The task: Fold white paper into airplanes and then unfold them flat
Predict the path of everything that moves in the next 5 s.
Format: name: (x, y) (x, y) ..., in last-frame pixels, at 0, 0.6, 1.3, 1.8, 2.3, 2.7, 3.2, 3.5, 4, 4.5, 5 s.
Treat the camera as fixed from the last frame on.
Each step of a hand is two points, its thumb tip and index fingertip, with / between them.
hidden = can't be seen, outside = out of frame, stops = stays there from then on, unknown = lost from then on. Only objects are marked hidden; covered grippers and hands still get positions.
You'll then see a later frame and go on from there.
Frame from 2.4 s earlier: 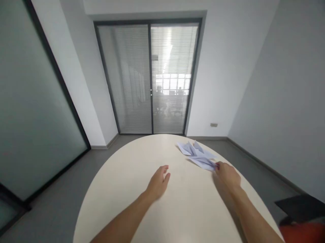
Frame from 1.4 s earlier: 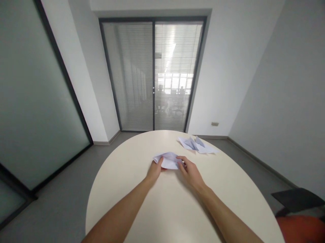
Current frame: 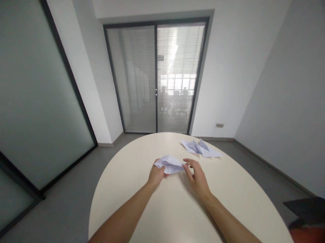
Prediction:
white paper airplane: (170, 165) (173, 169) (177, 175) (177, 177) (179, 175) (179, 178) (181, 183) (184, 172) (182, 175) (182, 181) (179, 170)
left hand: (167, 165)/(165, 160) (166, 159)/(167, 165) (171, 163)/(170, 173) (169, 161)/(169, 171) (169, 161)/(170, 166) (170, 161)/(171, 165) (176, 167)/(178, 164) (182, 178)/(182, 164) (178, 171)/(174, 165) (173, 168)/(173, 160) (162, 157)/(159, 154)
right hand: (186, 166)/(185, 167) (181, 172)/(180, 167) (182, 171)/(180, 170) (184, 171)/(182, 172) (188, 166)/(187, 169) (185, 168)/(184, 170) (184, 171)/(181, 167) (186, 170)/(184, 172) (186, 168)/(185, 170) (182, 173)/(177, 174) (190, 178)/(193, 177)

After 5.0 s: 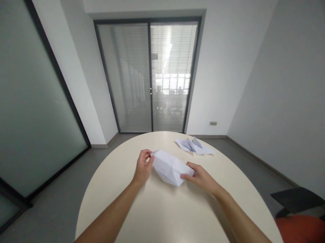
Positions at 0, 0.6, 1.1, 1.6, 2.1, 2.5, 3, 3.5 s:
white paper airplane: (171, 168) (175, 166) (176, 158) (165, 170) (170, 160) (162, 177) (163, 176) (171, 168)
left hand: (154, 156)/(151, 153) (167, 173)/(165, 157) (163, 165)/(160, 153) (157, 158)/(154, 151) (153, 158)/(152, 150) (154, 157)/(153, 150) (153, 164)/(150, 155) (161, 175)/(162, 163)
right hand: (182, 175)/(185, 175) (192, 158)/(192, 158) (198, 154)/(199, 154) (175, 192)/(167, 174) (191, 159)/(190, 165) (176, 186)/(171, 175) (174, 173)/(177, 180) (191, 167)/(192, 152)

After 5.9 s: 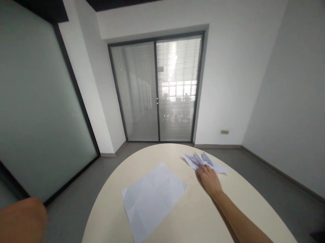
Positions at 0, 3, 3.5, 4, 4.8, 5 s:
white paper airplane: (152, 198) (152, 198) (145, 202) (137, 209) stops
white paper airplane: (193, 161) (187, 186) (188, 174) (170, 182) (171, 191) (167, 185)
right hand: (201, 173)/(198, 171) (202, 199)/(196, 196) (199, 188)/(194, 183) (181, 196)/(177, 193) (182, 195)/(181, 197) (182, 189)/(181, 191)

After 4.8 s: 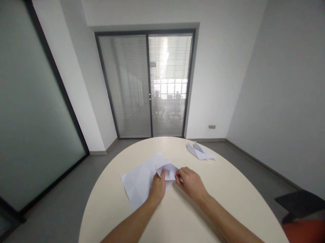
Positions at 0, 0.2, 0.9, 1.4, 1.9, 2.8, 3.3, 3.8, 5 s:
white paper airplane: (168, 171) (164, 167) (169, 175) (177, 188) (174, 191) (174, 181) (172, 189) (171, 191) (151, 179)
left hand: (163, 169)/(168, 170) (159, 170)/(159, 164) (161, 165)/(161, 167) (165, 170)/(162, 163) (164, 169)/(164, 168) (152, 162)/(151, 163) (150, 159)/(149, 159) (157, 164)/(157, 160) (133, 168)/(132, 167)
right hand: (178, 175)/(177, 178) (178, 169)/(177, 171) (183, 174)/(180, 172) (179, 173)/(179, 181) (174, 178)/(176, 186) (190, 166)/(188, 166) (190, 165)/(189, 169) (184, 172)/(183, 175) (165, 169)/(162, 160)

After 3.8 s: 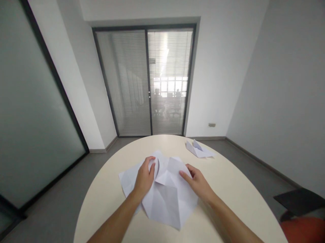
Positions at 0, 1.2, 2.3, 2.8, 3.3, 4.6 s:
white paper airplane: (168, 190) (149, 177) (134, 168) (133, 172) stops
white paper airplane: (196, 152) (196, 152) (196, 149) (163, 166) (164, 171) (173, 172)
left hand: (154, 163)/(154, 159) (130, 167)/(129, 166) (151, 169)/(149, 160) (159, 164)/(159, 163) (157, 167)/(159, 165) (161, 175)/(161, 163)
right hand: (181, 171)/(180, 174) (162, 168)/(160, 159) (198, 160)/(196, 159) (170, 181)/(165, 178) (176, 176)/(175, 178) (193, 164)/(191, 165)

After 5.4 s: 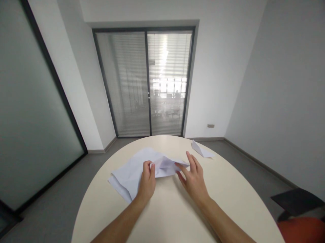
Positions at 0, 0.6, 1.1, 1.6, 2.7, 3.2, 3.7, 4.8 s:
white paper airplane: (166, 167) (174, 171) (171, 170) (165, 168) (158, 169) (162, 171) (161, 177) (156, 168)
left hand: (153, 165)/(154, 165) (161, 168)/(163, 167) (157, 168)/(156, 172) (147, 164)/(148, 165) (141, 156)/(141, 157) (145, 156)/(143, 157) (149, 158)/(148, 159) (129, 155)/(127, 155)
right hand: (181, 172)/(176, 166) (166, 182)/(162, 178) (166, 183)/(161, 184) (169, 188)/(168, 189) (183, 177)/(180, 166) (185, 171)/(181, 170) (183, 184)/(178, 181) (187, 166)/(186, 167)

